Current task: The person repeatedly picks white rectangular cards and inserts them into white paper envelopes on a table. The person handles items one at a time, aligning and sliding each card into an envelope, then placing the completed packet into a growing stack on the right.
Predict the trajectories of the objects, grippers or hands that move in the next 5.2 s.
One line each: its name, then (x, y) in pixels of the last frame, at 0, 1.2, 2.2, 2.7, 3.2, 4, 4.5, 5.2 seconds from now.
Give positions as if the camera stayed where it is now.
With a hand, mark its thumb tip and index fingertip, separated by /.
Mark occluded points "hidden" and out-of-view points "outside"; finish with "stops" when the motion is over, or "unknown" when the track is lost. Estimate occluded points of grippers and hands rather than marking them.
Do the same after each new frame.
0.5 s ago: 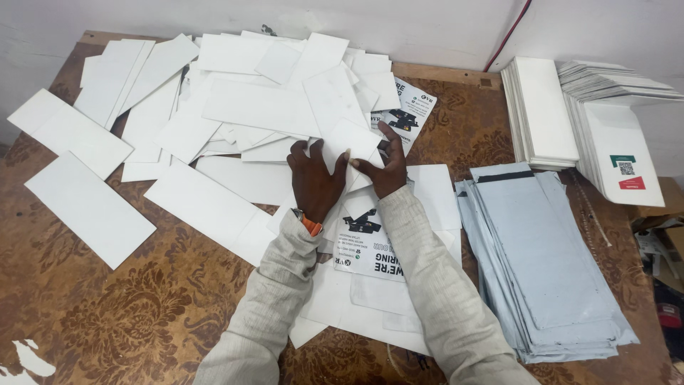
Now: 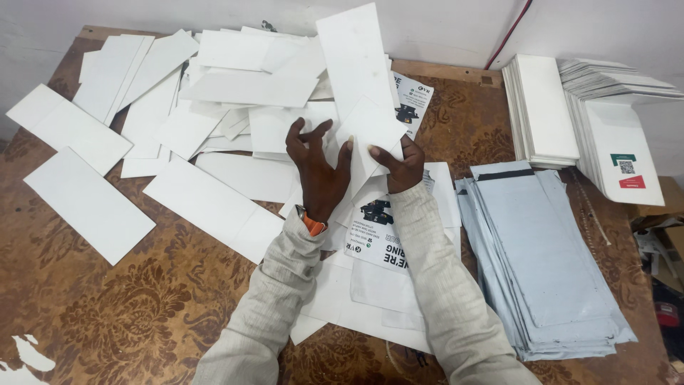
bunch of white cards: (367, 120) (383, 135) (373, 140) (371, 134) (381, 159) (359, 174) (361, 170) (376, 112)
left hand: (350, 144)/(328, 123) (349, 137)/(292, 106) (362, 144)/(327, 103) (370, 153)/(338, 113) (333, 152)/(266, 134) (312, 158)/(287, 136) (357, 149)/(345, 151) (357, 145)/(355, 136)
right hand: (373, 151)/(378, 132) (385, 145)/(411, 114) (360, 156)/(376, 133) (357, 155)/(386, 125) (370, 149)/(392, 133) (351, 166)/(365, 146) (357, 162)/(365, 129) (373, 147)/(479, 95)

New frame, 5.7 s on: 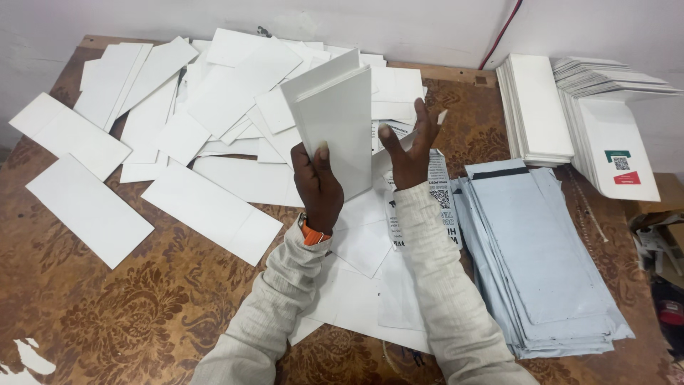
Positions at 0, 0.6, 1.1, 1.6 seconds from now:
bunch of white cards: (336, 130) (359, 144) (359, 141) (277, 107)
single white card: (406, 143) (431, 143) stops
left hand: (321, 149)/(322, 146) (341, 164)/(338, 156) (340, 164)/(339, 158) (282, 148)/(279, 132)
right hand: (383, 134)/(421, 102) (380, 158)/(370, 119) (373, 157)/(371, 123) (364, 174)/(368, 119)

